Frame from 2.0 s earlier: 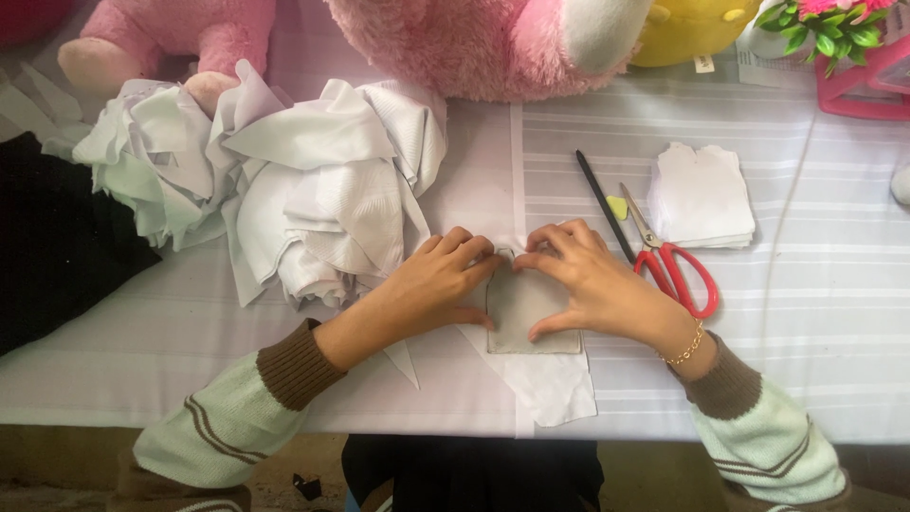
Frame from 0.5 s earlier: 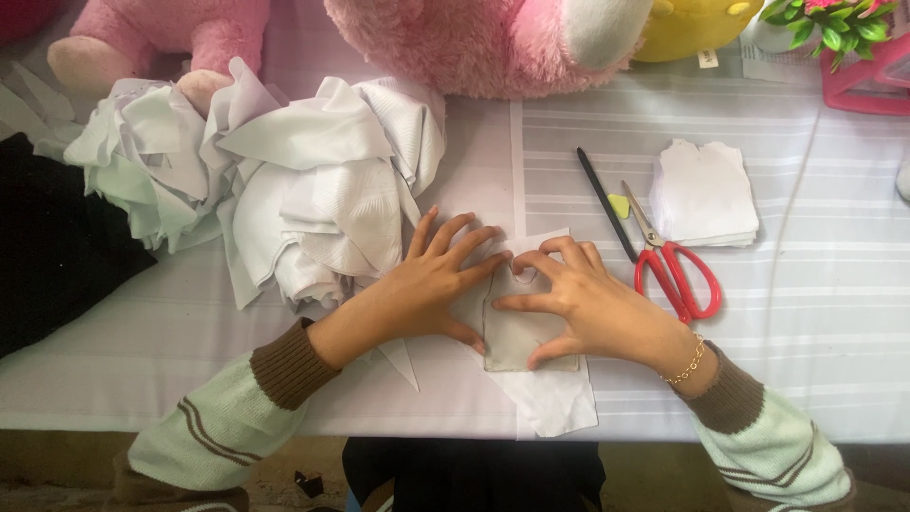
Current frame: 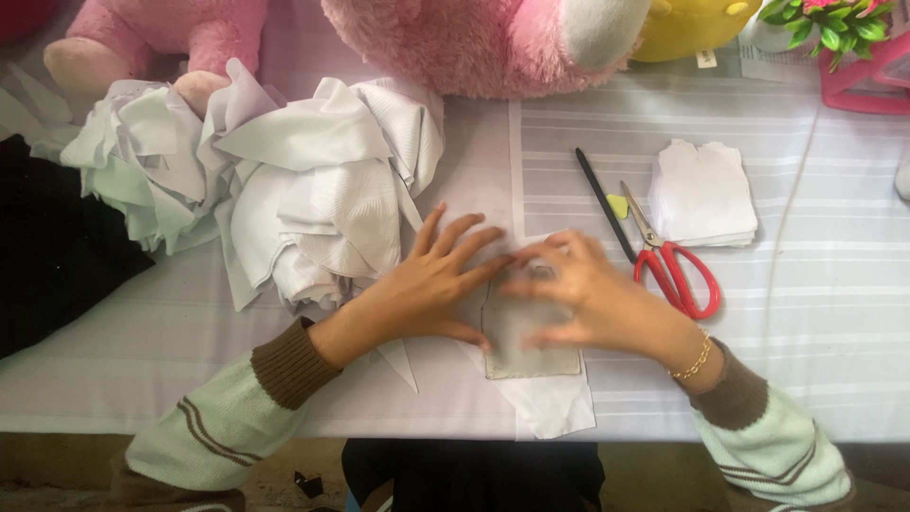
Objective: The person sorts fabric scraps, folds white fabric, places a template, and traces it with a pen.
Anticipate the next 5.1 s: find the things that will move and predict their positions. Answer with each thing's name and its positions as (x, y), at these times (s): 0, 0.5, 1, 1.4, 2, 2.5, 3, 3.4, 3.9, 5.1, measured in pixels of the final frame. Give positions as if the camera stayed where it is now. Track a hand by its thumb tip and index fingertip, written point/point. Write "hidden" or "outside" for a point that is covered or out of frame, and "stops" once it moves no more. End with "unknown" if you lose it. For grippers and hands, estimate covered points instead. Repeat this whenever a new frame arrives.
grey bodice-shaped template: (532, 327) (531, 328) (532, 338) (531, 339) (527, 314) (527, 317) (534, 320) (538, 305) (525, 307) (634, 319)
flat white fabric piece: (545, 384) (542, 386) (543, 396) (540, 399) (537, 373) (541, 373) (541, 373) (541, 373) (541, 373) (509, 299)
left hand: (487, 361)/(507, 262) (510, 341)/(506, 282) (513, 350)/(511, 298) (519, 346)/(515, 295) (518, 331)/(511, 268) (518, 376)/(523, 247) (517, 393)/(524, 249) (500, 372)/(501, 225) (467, 322)/(497, 223) (469, 254)/(466, 249)
right hand: (524, 354)/(500, 296) (559, 253)/(555, 233) (556, 266)/(555, 237) (560, 278)/(564, 266) (557, 246)/(558, 233) (529, 333)/(527, 257) (543, 336)/(545, 263) (556, 279)/(539, 250) (533, 276)/(524, 252) (578, 257)/(581, 255)

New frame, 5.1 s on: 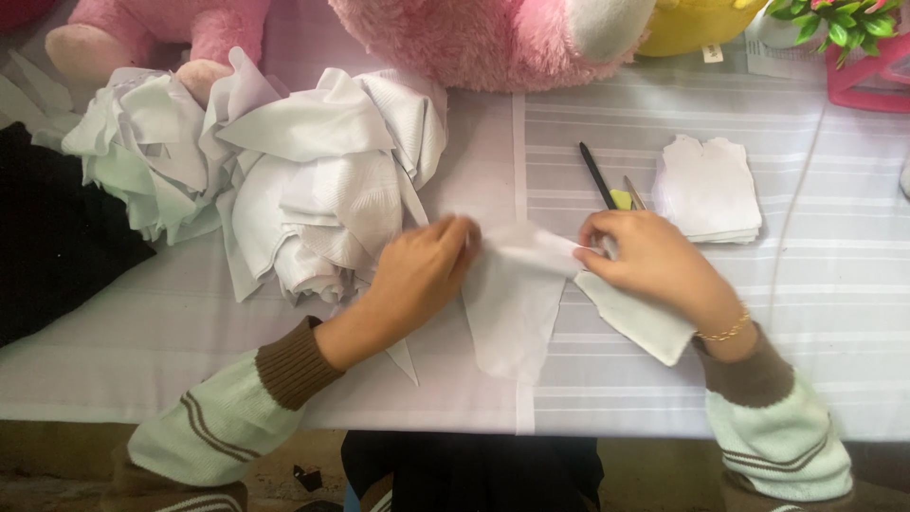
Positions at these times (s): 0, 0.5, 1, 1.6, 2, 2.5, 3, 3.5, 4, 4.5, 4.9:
grey bodice-shaped template: (637, 316) (649, 304) (671, 300) (653, 330) (668, 306) (614, 290) (540, 305) (536, 316) (536, 320) stops
flat white fabric piece: (512, 294) (527, 277) (530, 288) (515, 297) (529, 311) (545, 309) (518, 358) (518, 358) (469, 361) stops
left hand: (472, 250)/(468, 244) (495, 355)/(499, 255) (509, 342)/(510, 239) (494, 355)/(510, 246) (482, 383)/(524, 271) (518, 354)/(517, 348) (506, 279)/(503, 228) (503, 314)/(505, 259) (498, 368)/(484, 299) (482, 369)/(495, 292) (488, 371)/(517, 275)
right hand: (581, 253)/(584, 251) (599, 244)/(590, 221) (604, 210)/(594, 232) (592, 287)/(603, 288) (608, 208)/(598, 211) (615, 235)/(583, 228) (568, 268)/(547, 252) (549, 279)/(534, 248) (559, 292)/(566, 265) (592, 299)/(603, 295) (564, 326)/(567, 263)

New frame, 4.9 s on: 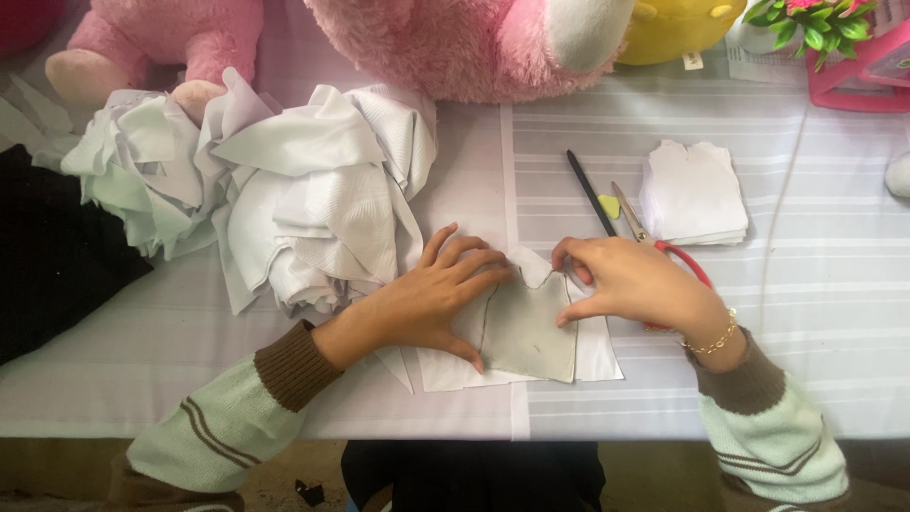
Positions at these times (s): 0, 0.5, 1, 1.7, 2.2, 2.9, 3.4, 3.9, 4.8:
black pen: (596, 202) (596, 202) (596, 202) (584, 181) (592, 203) (570, 256) (569, 256) (587, 226) (625, 275)
left hand: (482, 377)/(510, 282) (481, 377)/(510, 283) (489, 360)/(508, 283) (490, 356)/(505, 282) (505, 342)/(518, 283) (505, 341)/(517, 280) (533, 347)/(532, 318) (532, 356)/(538, 314) (531, 357)/(549, 316)
right hand: (557, 331)/(558, 269) (544, 315)/(539, 263) (540, 333)/(534, 259) (594, 221)/(588, 204) (595, 231)/(576, 197) (560, 277)/(557, 263) (557, 277)/(557, 260) (593, 223)/(557, 217) (594, 270)/(579, 276)

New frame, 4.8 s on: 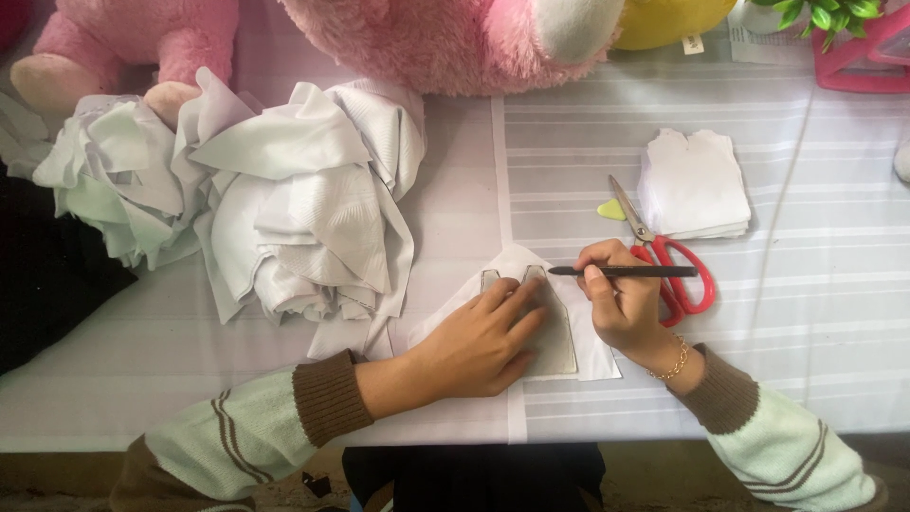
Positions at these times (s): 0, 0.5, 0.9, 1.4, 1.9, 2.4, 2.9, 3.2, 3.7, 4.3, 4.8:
black pen: (623, 270) (607, 268) (609, 279) (610, 290) (624, 304) (637, 325) (638, 350) (637, 358) (636, 378) (618, 246) (593, 231)
left hand: (527, 355)/(546, 312) (526, 351)/(552, 329) (528, 350)/(554, 330) (527, 351)/(555, 330) (531, 351)/(557, 331) (532, 352)/(557, 329) (540, 370)/(559, 330) stops
right hand: (591, 264)/(576, 271) (576, 264)/(565, 270) (579, 277)/(569, 286) (576, 287)/(568, 291) (589, 295)/(580, 304) (603, 314)/(593, 320) (603, 335)/(594, 340) (602, 344)/(592, 348) (603, 363)/(597, 371) (584, 245)/(568, 258) (563, 233)/(551, 250)

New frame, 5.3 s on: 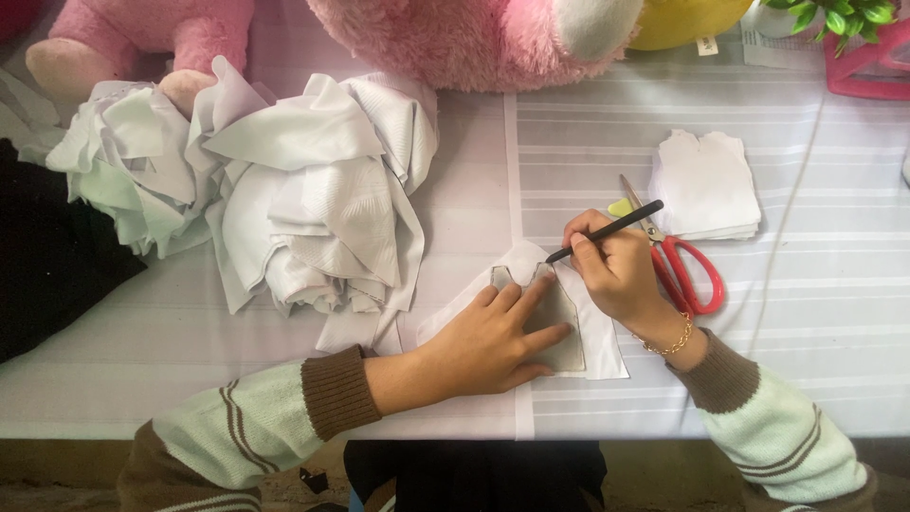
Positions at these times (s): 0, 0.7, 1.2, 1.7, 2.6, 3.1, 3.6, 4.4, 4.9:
black pen: (604, 232) (601, 235) (602, 236) (609, 241) (595, 252) (602, 257) (578, 282) (585, 254) (577, 256)
left hand: (546, 372)/(566, 329) (548, 371)/(565, 329) (549, 371)/(565, 329) (547, 369)/(568, 329) (548, 370)/(570, 328) (548, 366)/(569, 328) (532, 347)/(551, 324) (544, 342)/(512, 307) (548, 341)/(531, 301)
right hand: (577, 233)/(565, 249) (572, 238)/(560, 253) (573, 238)/(562, 254) (578, 243)/(567, 256) (560, 252)/(547, 260) (567, 236)/(548, 239) (553, 265)/(543, 263) (551, 254)/(544, 256) (549, 254)/(543, 259)

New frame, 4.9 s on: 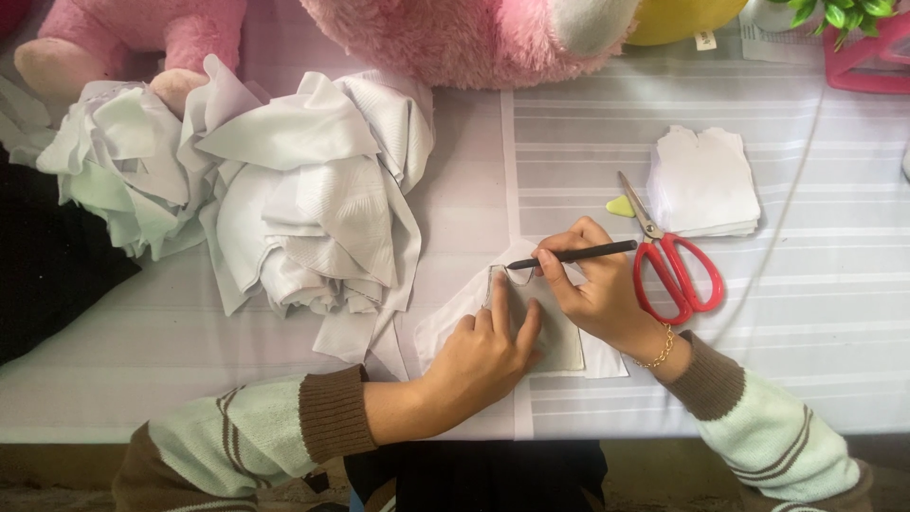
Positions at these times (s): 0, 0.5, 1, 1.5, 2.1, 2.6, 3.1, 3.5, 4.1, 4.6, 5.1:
black pen: (572, 256) (571, 258) (573, 260) (585, 253) (572, 264) (566, 257) (562, 259) (563, 257) (558, 270) (558, 269) (574, 261)
left hand: (545, 341)/(527, 301) (546, 339)/(528, 300) (546, 343)/(528, 300) (544, 343)/(530, 301) (546, 340)/(529, 299) (544, 344)/(528, 306) (545, 346)/(529, 306) (546, 346)/(528, 304) (546, 349)/(534, 296) (546, 348)/(535, 298) (526, 337)/(532, 309)
right hand: (544, 254)/(538, 258) (543, 254)/(535, 259) (544, 257)/(536, 266) (556, 250)/(552, 262) (544, 260)/(538, 269) (537, 258)/(527, 254) (534, 260)/(524, 258) (535, 258)/(525, 258) (527, 268)/(519, 265) (527, 265)/(519, 265) (536, 259)/(533, 253)

